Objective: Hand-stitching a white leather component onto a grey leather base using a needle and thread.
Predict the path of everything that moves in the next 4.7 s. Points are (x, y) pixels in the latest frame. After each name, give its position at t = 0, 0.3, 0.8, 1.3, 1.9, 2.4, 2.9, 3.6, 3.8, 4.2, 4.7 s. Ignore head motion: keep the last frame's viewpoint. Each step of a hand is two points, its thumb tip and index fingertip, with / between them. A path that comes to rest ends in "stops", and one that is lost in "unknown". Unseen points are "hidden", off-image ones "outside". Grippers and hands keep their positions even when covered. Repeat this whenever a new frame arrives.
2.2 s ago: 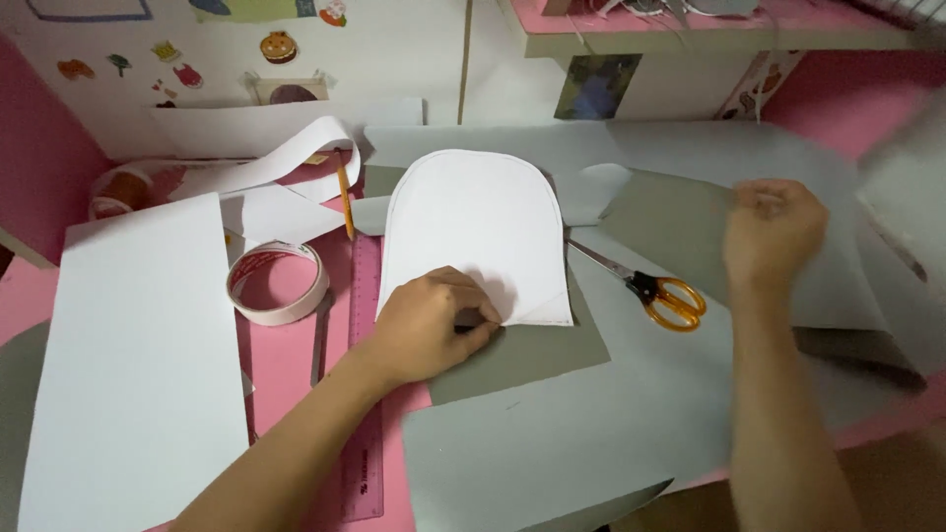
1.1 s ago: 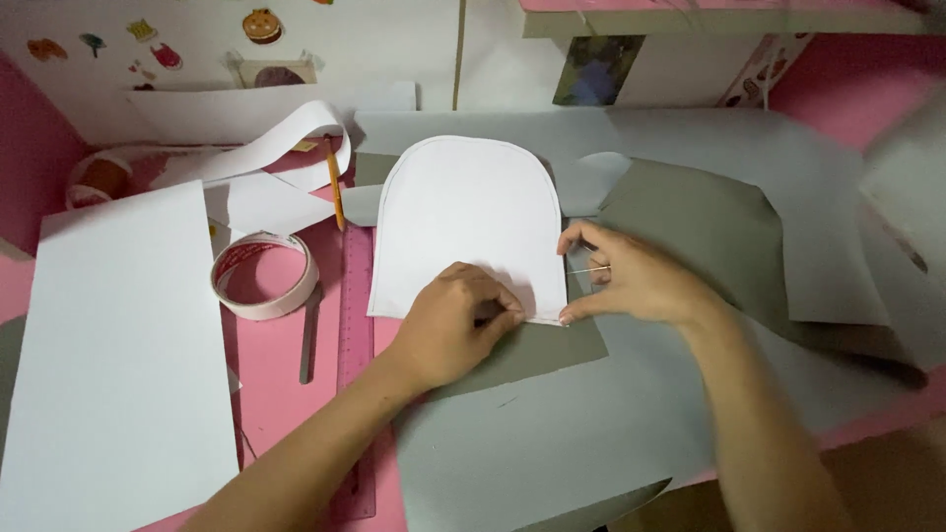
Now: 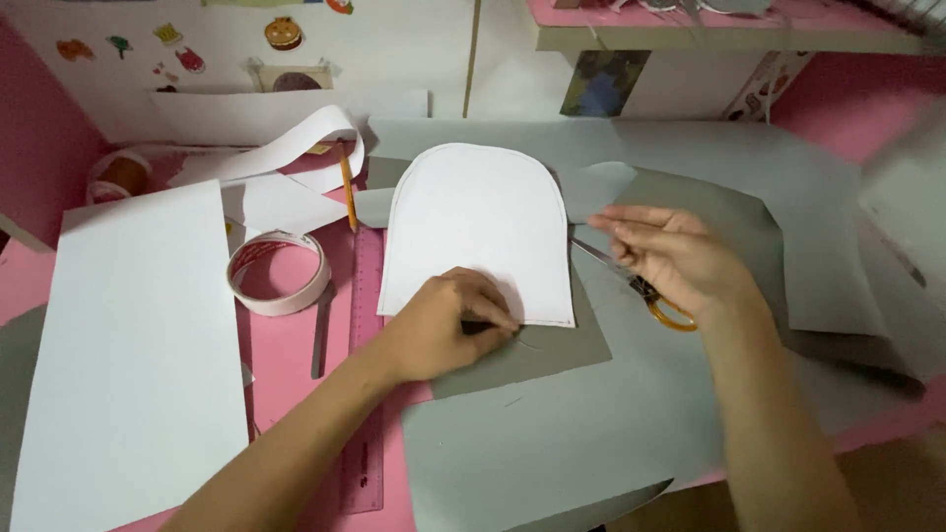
sewing needle with thread: (585, 225) (566, 259) (516, 312) (511, 310) (509, 304) (516, 295) (514, 309) (497, 285) (525, 253) (517, 267) (508, 283)
left hand: (514, 339)/(520, 330) (515, 317)/(509, 307) (499, 335)/(496, 313) (491, 326)/(494, 321) (474, 326)/(485, 319) (504, 319)/(504, 298) (501, 304)/(500, 302) (488, 277)/(491, 286) (482, 271)/(488, 280) (470, 255)/(474, 284) (486, 273)/(492, 278)
right hand: (618, 231)/(604, 216) (575, 231)/(560, 245) (519, 306)/(513, 300) (522, 305)/(513, 300) (520, 301)/(512, 300) (527, 297)/(515, 288) (520, 289)/(515, 292) (498, 280)/(502, 281) (528, 261)/(535, 275) (822, 210)/(831, 234) (505, 308)/(513, 264)

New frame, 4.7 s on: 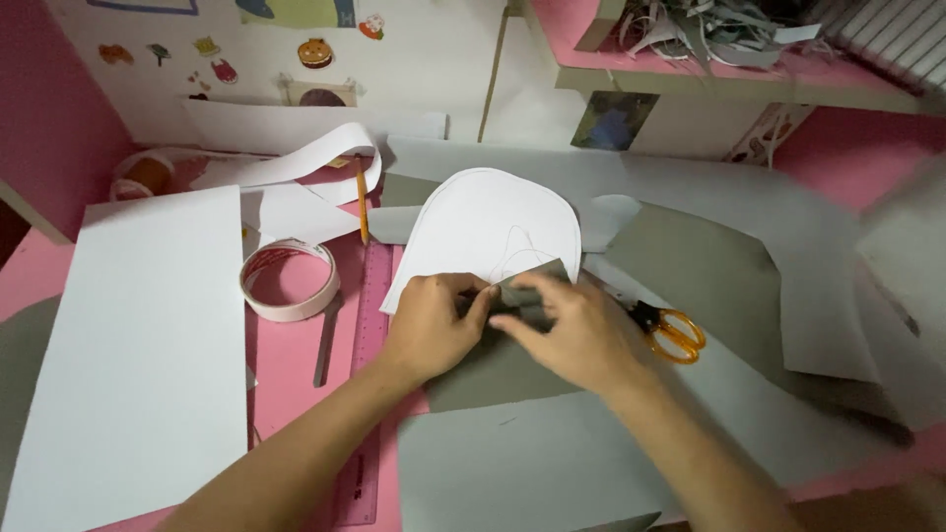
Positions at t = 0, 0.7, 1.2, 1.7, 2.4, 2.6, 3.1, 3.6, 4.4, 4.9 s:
sewing needle with thread: (510, 303) hidden hidden hidden (568, 262) (528, 304) (518, 320) (518, 322) (516, 313) (585, 266)
left hand: (489, 292)/(494, 298) (491, 300)/(494, 306) (493, 305)/(494, 309) (505, 308)/(503, 315) (506, 339)/(511, 327) (502, 338)/(505, 329) (498, 338)/(503, 332) (498, 337)/(503, 332) (491, 321)/(492, 317) (495, 312)/(496, 311)
right hand: (505, 327)/(516, 285) (608, 245)/(614, 239) (658, 218)/(655, 216) (759, 208)/(720, 247) (588, 252)/(576, 244) (537, 301)/(520, 296) (524, 314)/(517, 308) (525, 315)/(516, 311) (524, 317)/(517, 308) (596, 242)/(586, 237)

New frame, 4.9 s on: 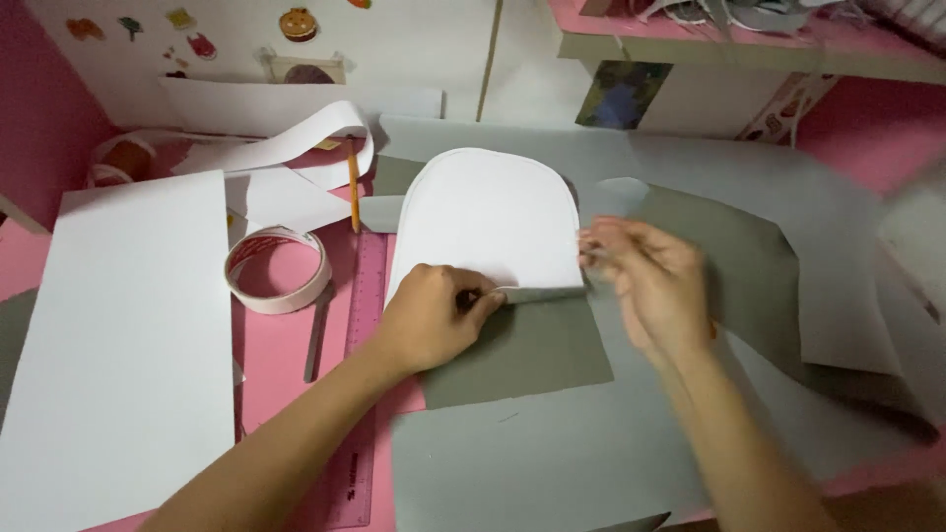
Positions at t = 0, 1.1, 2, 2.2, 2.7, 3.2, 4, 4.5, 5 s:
sewing needle with thread: (591, 254) (499, 283) (521, 340) (524, 311) (515, 317) (604, 255) (547, 305) (552, 297) (556, 289)
left hand: (495, 302)/(497, 301) (492, 290)/(495, 300) (501, 339)/(510, 326) (502, 339)/(503, 335) stops
right hand: (604, 228)/(593, 222) (519, 275)/(513, 272) (522, 322)/(524, 322) (527, 293)/(523, 297) (522, 321)/(522, 317) (636, 216)/(631, 225) (534, 337)/(531, 312) (771, 223)/(791, 214) (552, 287)/(553, 283)

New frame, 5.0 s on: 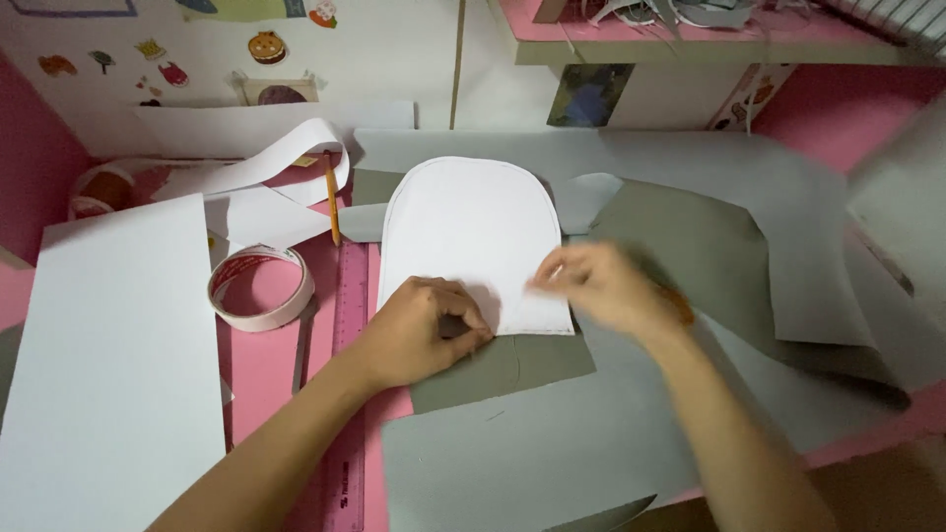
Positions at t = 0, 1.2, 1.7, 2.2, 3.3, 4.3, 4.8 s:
sewing needle with thread: (535, 287) (570, 262) (537, 262) (491, 311) (492, 321) (495, 315) (499, 309)
left hand: (484, 341)/(481, 340) (503, 325)/(498, 327) (491, 343)/(502, 321) (490, 364)/(508, 356) (480, 339)/(481, 329) (467, 345)/(472, 344) (476, 324)/(470, 329)
right hand: (531, 285)/(532, 281) (583, 256)/(575, 245) (547, 261)/(551, 244) (504, 304)/(498, 300) (502, 312)/(492, 312) (500, 312)/(491, 309) (505, 302)/(500, 308)

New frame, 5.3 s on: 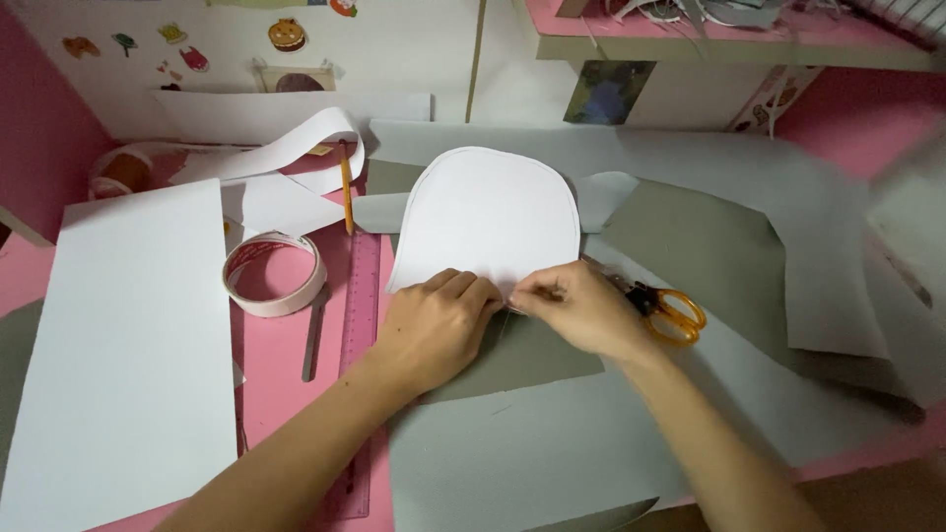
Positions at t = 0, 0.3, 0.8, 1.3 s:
sewing needle with thread: (507, 315) (495, 303) (524, 256) hidden
left hand: (489, 304)/(485, 306) (477, 289)/(475, 288) (464, 271)/(467, 276) (465, 267)/(468, 284)
right hand: (514, 298)/(508, 300) (541, 257)/(523, 241) (552, 254)/(542, 279) (716, 185)/(708, 187)

